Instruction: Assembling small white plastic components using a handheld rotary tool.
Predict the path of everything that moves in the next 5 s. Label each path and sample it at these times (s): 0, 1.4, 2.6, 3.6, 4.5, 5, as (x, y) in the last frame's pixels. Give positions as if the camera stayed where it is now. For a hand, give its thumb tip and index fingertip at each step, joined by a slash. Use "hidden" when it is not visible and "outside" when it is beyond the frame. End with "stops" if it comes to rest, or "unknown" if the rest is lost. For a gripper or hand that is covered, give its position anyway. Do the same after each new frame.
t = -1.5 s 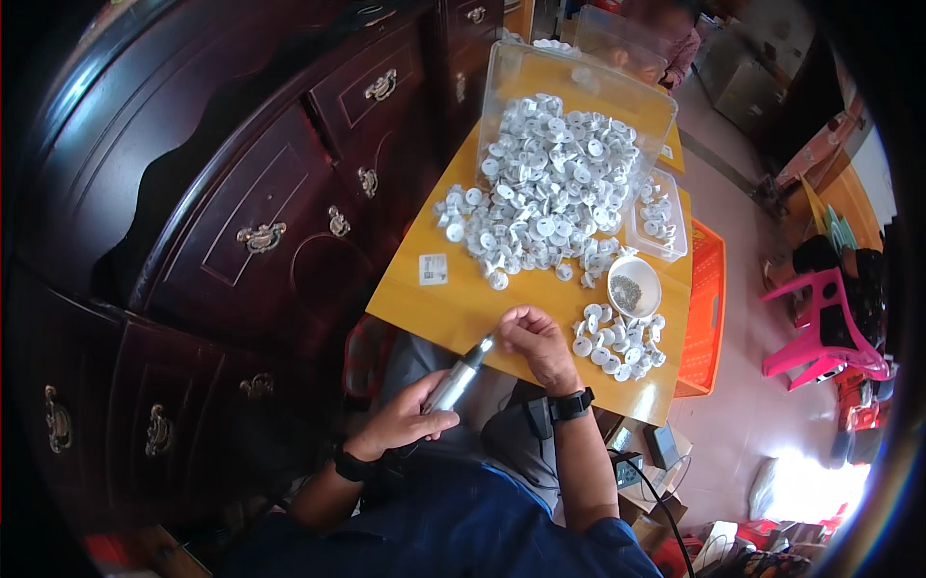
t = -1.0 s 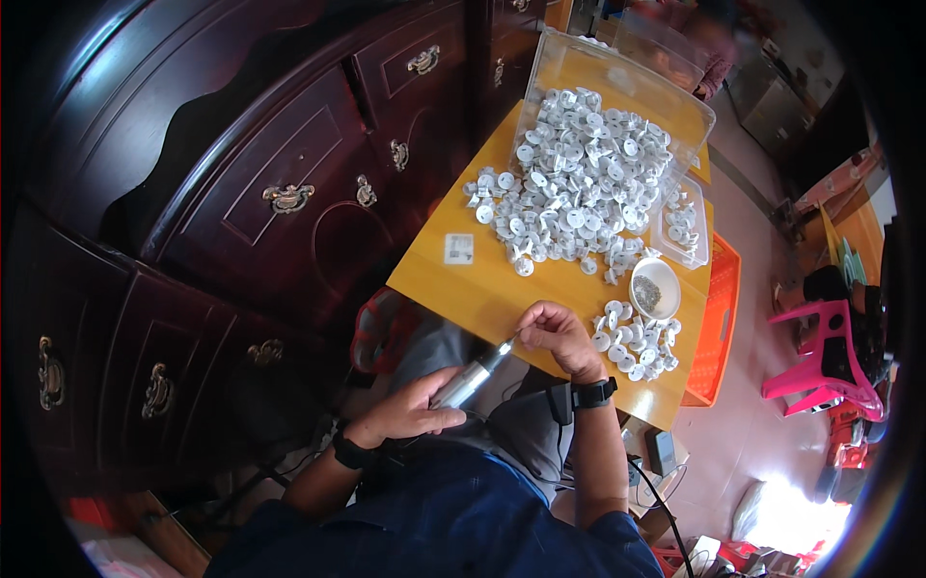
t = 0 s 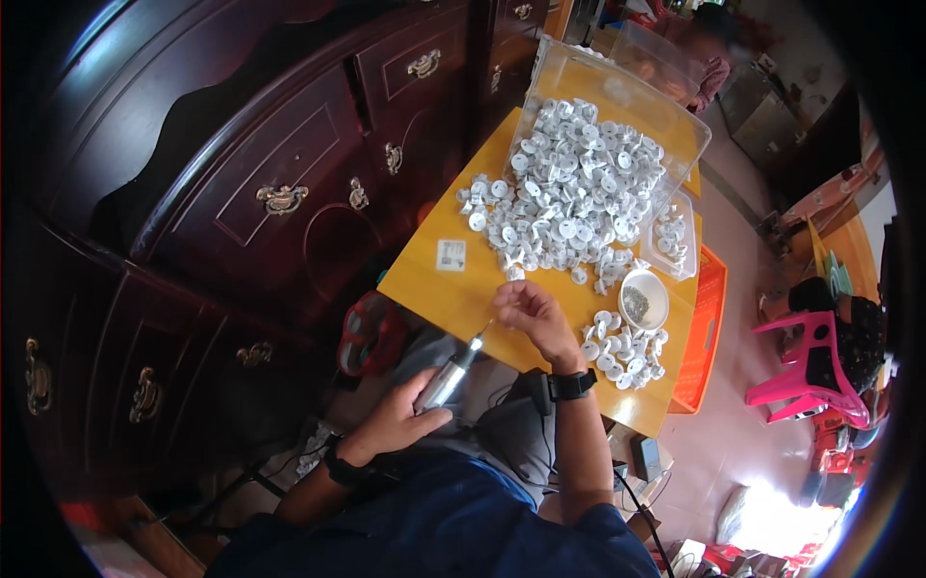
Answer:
silver electric screwdriver: (447, 380) (474, 366) (505, 374) (509, 385) (424, 351) (426, 352)
white round plastic component: (515, 272) (545, 318) (547, 527) hidden hidden hidden
white round plastic component: hidden hidden hidden hidden (523, 263) (501, 279)
left hand: (449, 416)/(446, 372) (475, 403)/(475, 362) (500, 407)/(509, 363) (505, 415)/(512, 373) (431, 387)/(432, 345) (433, 387)/(430, 346)
right hand: (500, 313)/(499, 292) (538, 311)/(536, 304) (541, 524)/(533, 518) (627, 512)/(638, 503) (503, 286)/(515, 268) (497, 280)/(501, 273)

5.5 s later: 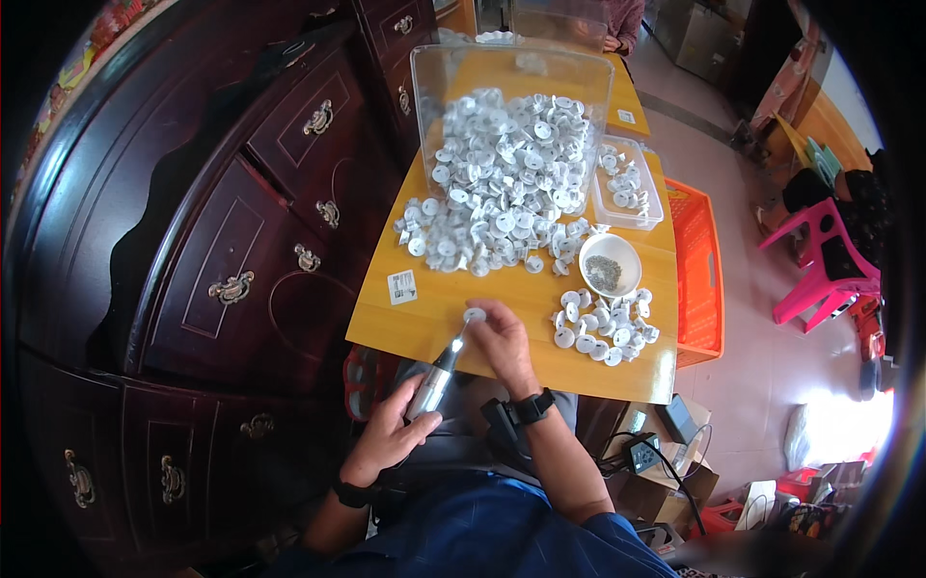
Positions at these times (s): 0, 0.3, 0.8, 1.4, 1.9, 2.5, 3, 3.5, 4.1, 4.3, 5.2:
right hand: (470, 317)/(468, 302) (468, 319)/(467, 303) (466, 320)/(467, 309) (466, 323)/(467, 311) (464, 327)/(463, 314) (463, 328)/(462, 316) (520, 316)/(515, 314) (589, 263)/(593, 261) (593, 254)/(593, 258) (600, 247)/(604, 254) (602, 258)/(604, 258)

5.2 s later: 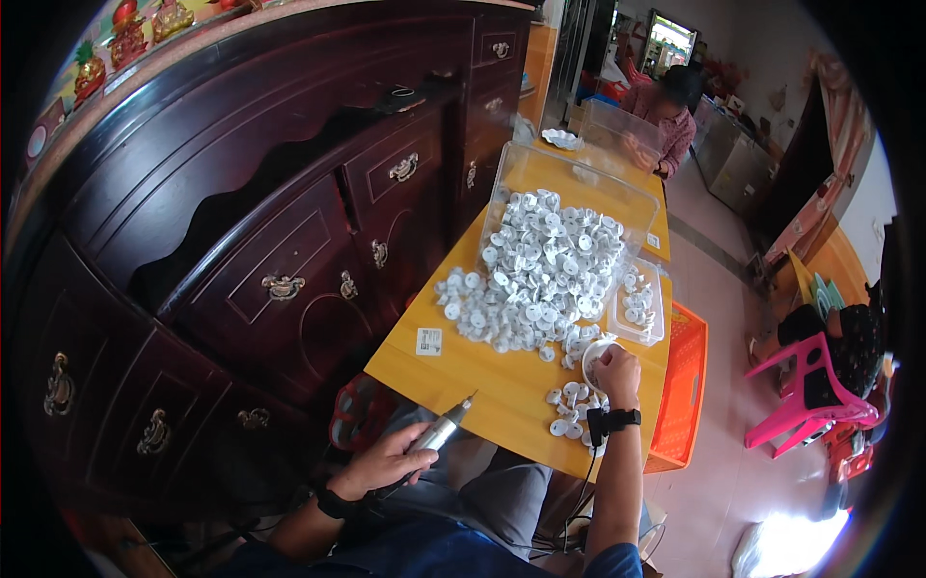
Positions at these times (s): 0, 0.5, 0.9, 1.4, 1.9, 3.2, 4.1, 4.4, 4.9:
white round plastic component: hidden hidden hidden hidden hidden (501, 343) (502, 344) (516, 359) (508, 383)
left hand: (435, 456)/(443, 431) (437, 455)/(445, 429) (437, 455)/(445, 429) (441, 452)/(449, 426) (439, 455)/(448, 425) (441, 458)/(437, 416) (436, 451)/(429, 407) (438, 455)/(432, 411) (449, 455)/(446, 412)
right hand: (602, 360)/(603, 361) (601, 355)/(607, 358) (605, 347)/(611, 349) (561, 363)/(555, 362) (496, 381)/(492, 378) (486, 382)/(486, 377) (498, 356)/(503, 342) (512, 361)/(513, 350) (507, 382)/(512, 376)

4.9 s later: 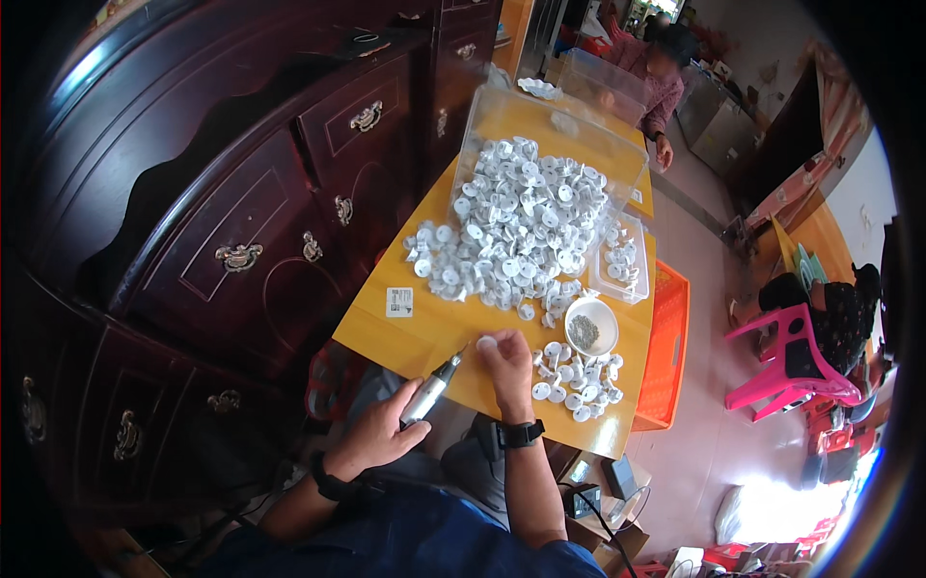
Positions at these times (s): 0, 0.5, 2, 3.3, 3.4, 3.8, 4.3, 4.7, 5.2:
white round plastic component: (486, 344) (481, 351) (475, 354) (533, 379) stops
left hand: (427, 425)/(421, 379) (431, 429)/(425, 381) (432, 420)/(428, 389) (421, 424)/(428, 395) (418, 424)/(425, 395) (422, 423)/(427, 394) (426, 426)/(431, 395) (436, 430)/(441, 399) (432, 436)/(441, 403)
right hand: (484, 343)/(490, 337) (479, 349)/(478, 340) (470, 351)/(468, 345) (581, 321)/(585, 314) (570, 321)/(572, 318) (573, 314)/(573, 316) (601, 314)/(602, 317) (546, 332)/(547, 330) (491, 353)/(486, 352)

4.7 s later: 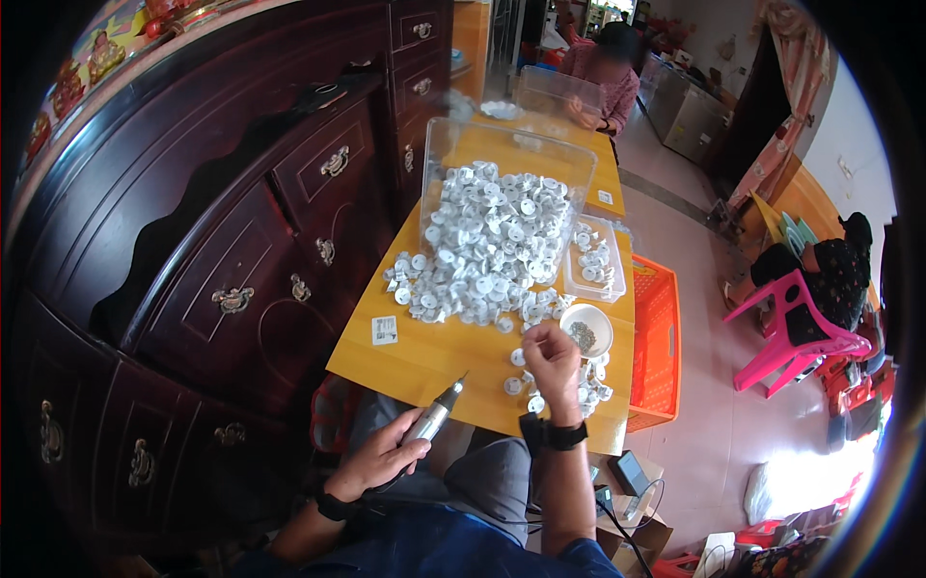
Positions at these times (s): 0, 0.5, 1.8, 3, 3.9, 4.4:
white round plastic component: hidden (504, 324) (504, 319) (478, 363) (466, 368) (465, 370)
right hand: (524, 340)/(525, 338) (475, 367)/(469, 366) (502, 327)/(502, 321) (472, 361)/(473, 352) (461, 368)/(460, 357) (460, 369)/(459, 360)

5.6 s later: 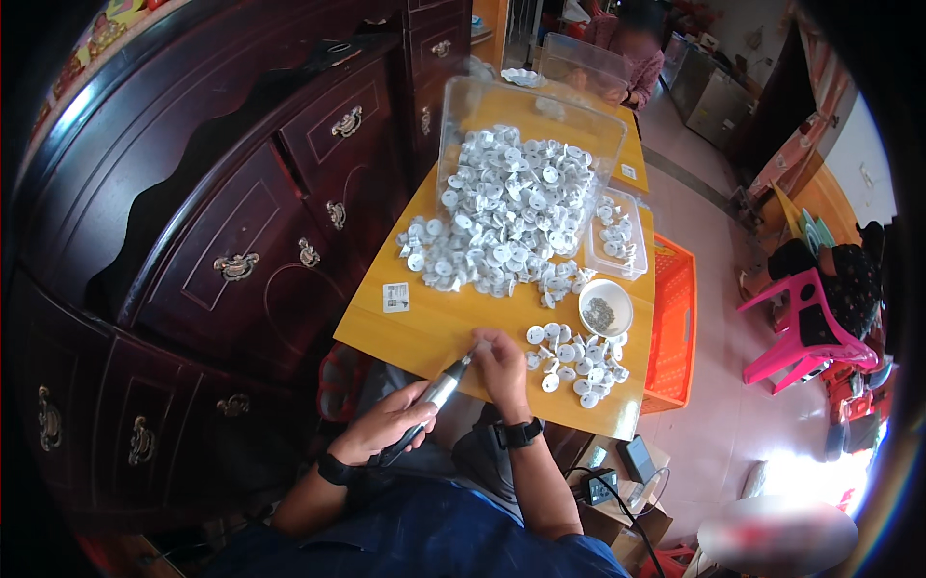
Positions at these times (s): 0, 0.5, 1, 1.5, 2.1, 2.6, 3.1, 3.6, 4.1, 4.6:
right hand: (477, 345)/(475, 337) (523, 349)/(520, 343) (590, 301)/(593, 301) (585, 298)/(590, 299) (599, 290)/(604, 293) (536, 327)/(528, 327) (500, 338)/(498, 337) (501, 333)/(499, 333) (499, 324)/(499, 318) (541, 301)/(541, 297)

